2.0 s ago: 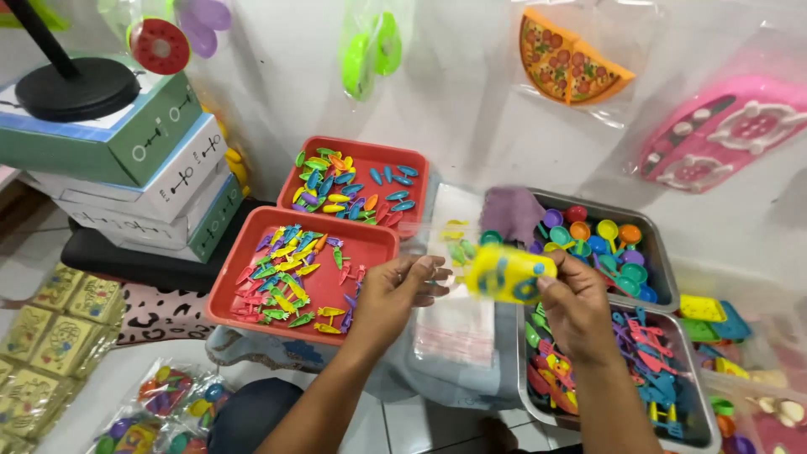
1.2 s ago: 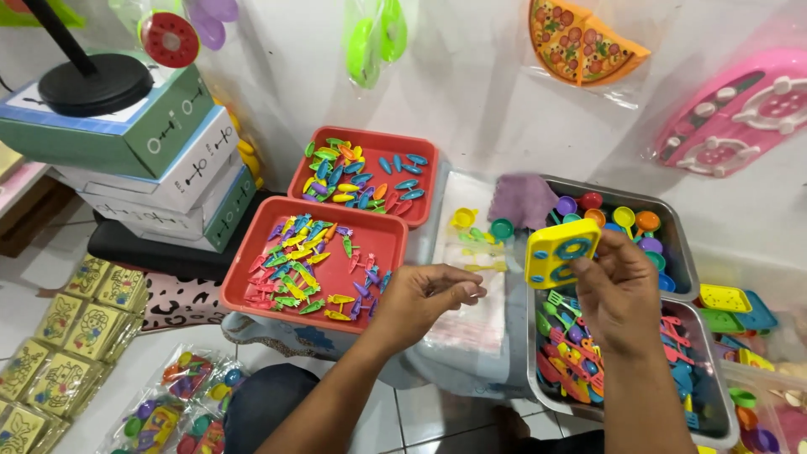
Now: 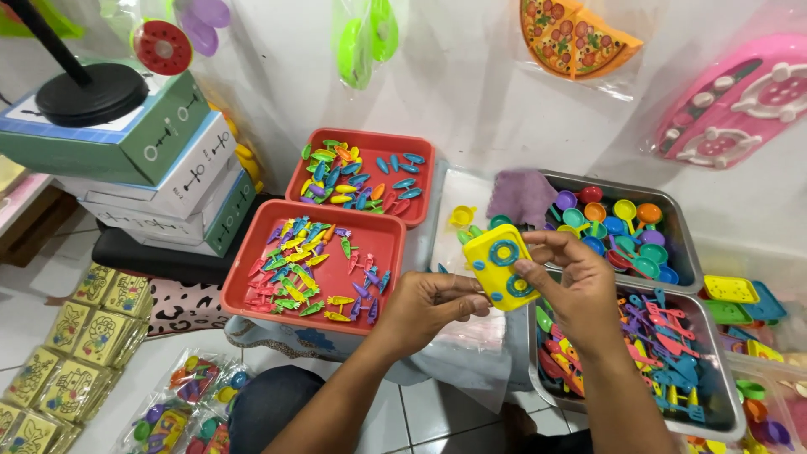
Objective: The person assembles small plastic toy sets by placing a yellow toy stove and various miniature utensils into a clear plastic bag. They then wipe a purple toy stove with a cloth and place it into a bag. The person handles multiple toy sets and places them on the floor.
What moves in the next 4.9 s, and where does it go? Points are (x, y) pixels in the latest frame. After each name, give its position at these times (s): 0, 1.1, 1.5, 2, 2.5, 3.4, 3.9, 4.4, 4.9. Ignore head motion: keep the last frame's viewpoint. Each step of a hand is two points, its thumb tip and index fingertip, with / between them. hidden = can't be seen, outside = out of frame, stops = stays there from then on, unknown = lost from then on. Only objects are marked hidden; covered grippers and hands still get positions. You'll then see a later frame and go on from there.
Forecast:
yellow toy stove with blue burners: (503, 267) (492, 286) (490, 289) (482, 286) (489, 301) (496, 300) (501, 294) (509, 290) (508, 296)
clear plastic bag: (469, 347) (479, 350) (471, 357) (471, 350) (478, 346) (488, 321) (493, 314) (511, 291) (525, 258)
left hand: (483, 305)/(484, 287) (478, 301)/(486, 297) (477, 298)/(480, 298) (468, 289)/(473, 288) (478, 312)/(481, 312) (479, 320)/(484, 304) (476, 334)/(487, 303) (478, 339)/(496, 307) (483, 327)/(496, 305)
right hand: (516, 265)/(523, 236) (510, 276)/(502, 264) (483, 304)/(488, 270) (525, 265)/(515, 265) (520, 275)/(513, 278) (535, 270)/(536, 265) (530, 286)/(536, 277) (532, 276)/(536, 265) (531, 278)/(535, 266)

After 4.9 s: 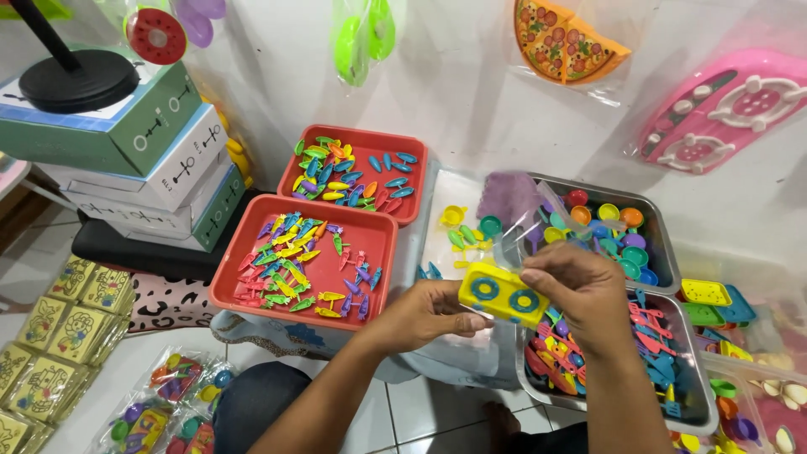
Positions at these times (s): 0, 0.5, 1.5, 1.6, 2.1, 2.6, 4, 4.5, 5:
yellow toy stove with blue burners: (503, 295) (492, 292) (485, 292) (484, 290) (480, 297) (486, 296) (491, 309) (488, 312) (457, 362)
clear plastic bag: (520, 259) (529, 249) (516, 241) (514, 238) (515, 251) (517, 247) (535, 248) (523, 254) (453, 280)
left hand: (478, 325)/(490, 304) (473, 307)/(482, 296) (474, 311)/(478, 306) (473, 309)/(476, 306) (473, 300)/(477, 297) (475, 306)/(479, 302) (480, 315)/(489, 296) (478, 298)/(491, 288) (440, 264)/(440, 227)
right hand: (525, 278)/(529, 266) (528, 290)/(531, 277) (526, 274)/(524, 248) (523, 277)/(519, 253) (518, 277)/(519, 288) (508, 283)/(507, 277) (532, 277)/(537, 269) (520, 275)/(519, 264) (473, 357)/(470, 338)

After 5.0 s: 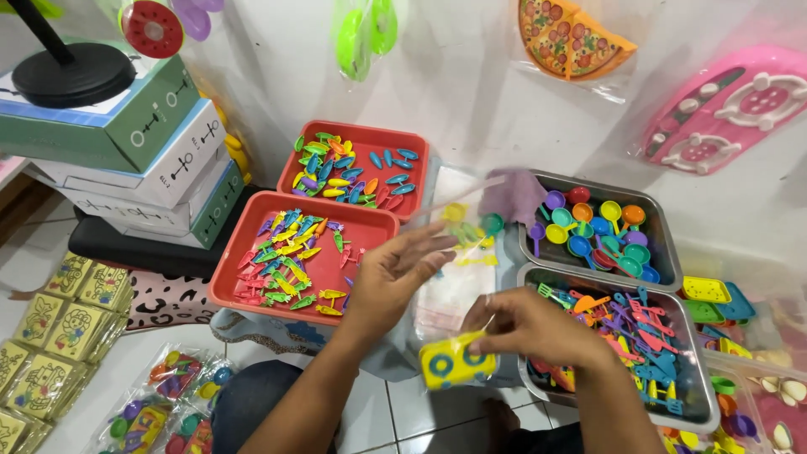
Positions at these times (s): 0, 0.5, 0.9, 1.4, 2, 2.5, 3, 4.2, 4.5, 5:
yellow toy stove with blue burners: (458, 359) (430, 364) (417, 374) (408, 380) (415, 371) (423, 368) (443, 358) (446, 363) (446, 362) (447, 353)
clear plastic bag: (454, 277) (446, 298) (433, 296) (422, 296) (429, 294) (438, 305) (463, 310) (458, 321) (457, 322) (455, 308)
yellow toy utensil set: (475, 259) (475, 259) (474, 254) (473, 249) (459, 268) (472, 273) (542, 241) (506, 274) (501, 281) (489, 271)
left hand: (442, 261)/(442, 224) (432, 250)/(444, 240) (428, 259)/(439, 246) (419, 256)/(428, 243) (424, 252)/(443, 257) (454, 280)/(455, 267) (485, 311)/(488, 296) (483, 310)/(478, 308) (483, 297)/(487, 283) (482, 325)/(483, 279)
right hand: (474, 354)/(471, 335) (503, 272)/(502, 259) (458, 266)/(463, 257) (501, 235)/(489, 204) (496, 256)/(494, 240) (499, 266)/(492, 257) (565, 251)/(571, 234) (515, 270)/(515, 245) (522, 267)/(500, 260) (507, 269)/(507, 253)

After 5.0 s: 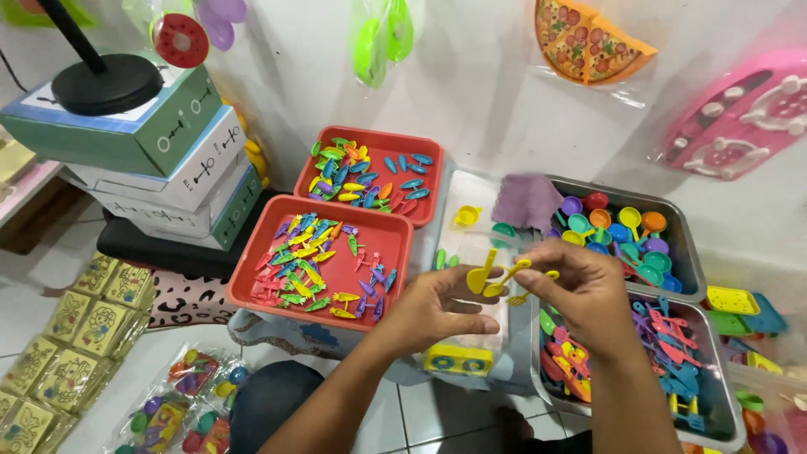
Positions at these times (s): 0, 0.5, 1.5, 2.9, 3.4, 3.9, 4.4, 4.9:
yellow toy stove with blue burners: (458, 361) (459, 356) (484, 332) (482, 314) (477, 316) (482, 324) (481, 321) (480, 312)
clear plastic bag: (467, 315) (476, 311) (495, 290) (497, 274) (506, 278) (505, 286) (503, 279) (501, 273)
left hand: (493, 333)/(495, 287) (492, 324)/(495, 307) (484, 341)/(494, 321) (477, 334)/(485, 302) (473, 337)/(478, 309) (479, 346)/(480, 319) (479, 337)/(480, 320) (475, 327)/(476, 308)
right hand: (519, 276)/(519, 261) (514, 281)/(510, 261) (523, 274)/(520, 252) (532, 274)/(527, 254) (553, 252)/(546, 239) (485, 292)/(483, 275) (488, 276)/(492, 263) (494, 262)/(490, 244)

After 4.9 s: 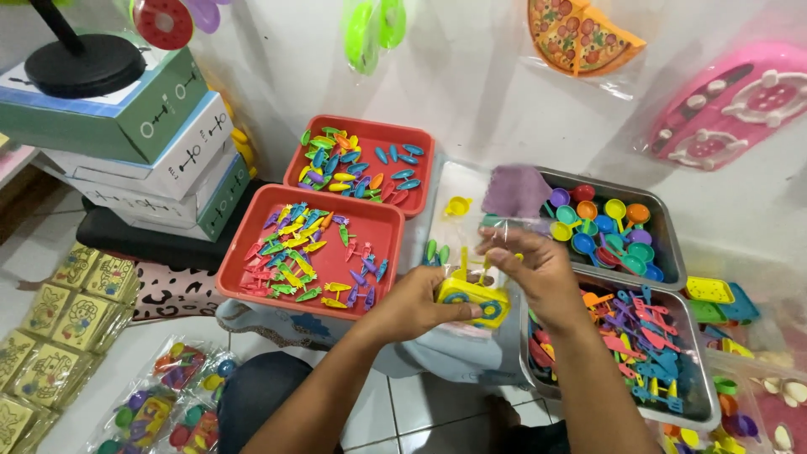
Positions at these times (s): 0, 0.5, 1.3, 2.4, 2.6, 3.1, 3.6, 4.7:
yellow toy stove with blue burners: (473, 303) (471, 298) (472, 298) (464, 369) (435, 358) (427, 360) (422, 362) (434, 359)
clear plastic bag: (494, 265) (502, 252) (500, 245) (446, 296) (442, 288) (438, 286) (443, 290) (452, 317)
yellow toy utensil set: (484, 270) (478, 268) (474, 268) (456, 351) (434, 344) (425, 344) (421, 347) (435, 347)
joined pair of green toy vegetables: (438, 252) (438, 252) (438, 252) hidden hidden hidden (483, 223) (483, 272)
left hand: (469, 318)/(470, 300) (472, 315)/(478, 290) (469, 311)/(473, 287) (438, 250)/(461, 228) (446, 251)/(455, 253) (439, 245)/(449, 238) (439, 249)/(452, 241) (476, 290)/(488, 274)
right hand: (488, 253)/(484, 236) (503, 272)/(512, 257) (501, 269)/(501, 256) (468, 336)/(456, 333) (459, 331)/(449, 319) (475, 261)/(472, 238) (500, 231)/(504, 205) (497, 279)/(503, 263)

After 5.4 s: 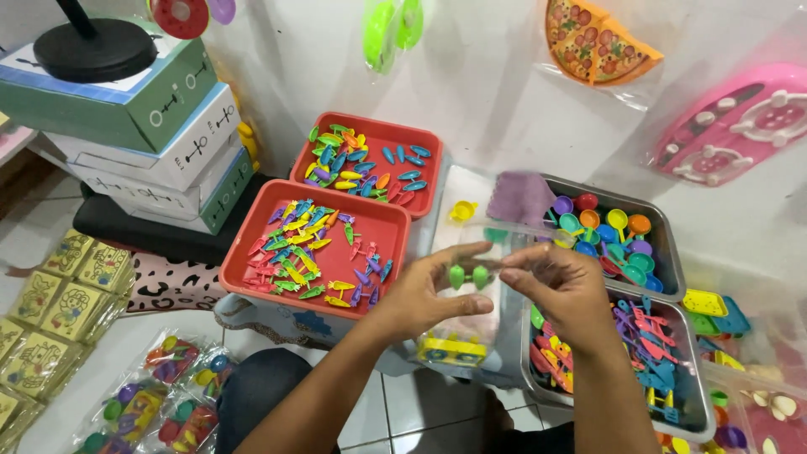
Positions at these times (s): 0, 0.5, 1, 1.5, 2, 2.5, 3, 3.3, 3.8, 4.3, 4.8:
yellow toy stove with blue burners: (453, 351) (463, 333) (489, 317) (481, 290) (487, 294) (492, 299) (495, 300) (496, 306) (492, 300) (494, 309) (493, 301)
clear plastic bag: (479, 284) (503, 260) (555, 217) (566, 210) (576, 209) (555, 194) (546, 200) (540, 218) (522, 230) (547, 235) (539, 220)
yellow toy utensil set: (454, 337) (465, 319) hidden hidden hidden hidden hidden hidden hidden hidden hidden
joined pair of green toy vegetables: (468, 275) (468, 278) (467, 280) (484, 254) (496, 251) (493, 261) (497, 256) (496, 266) (499, 260) (503, 269) (498, 268)
left hand: (489, 316)/(487, 246) (488, 304)/(498, 279) (480, 322)/(482, 306) (475, 285)/(471, 278) (485, 285)/(483, 275) (488, 290)/(482, 277) (490, 306)/(483, 275) (487, 307)/(489, 278) (485, 304)/(483, 271) (484, 308)/(484, 279) (483, 300)/(480, 266)
right hand: (507, 279)/(508, 265) (500, 278)/(497, 271) (487, 292)/(487, 281) (489, 276)/(484, 266) (502, 259)/(502, 246) (511, 252)/(504, 253) (507, 253)/(510, 246) (517, 251)/(518, 251) (515, 250)/(512, 243) (526, 253)/(527, 244) (517, 257)/(523, 249)

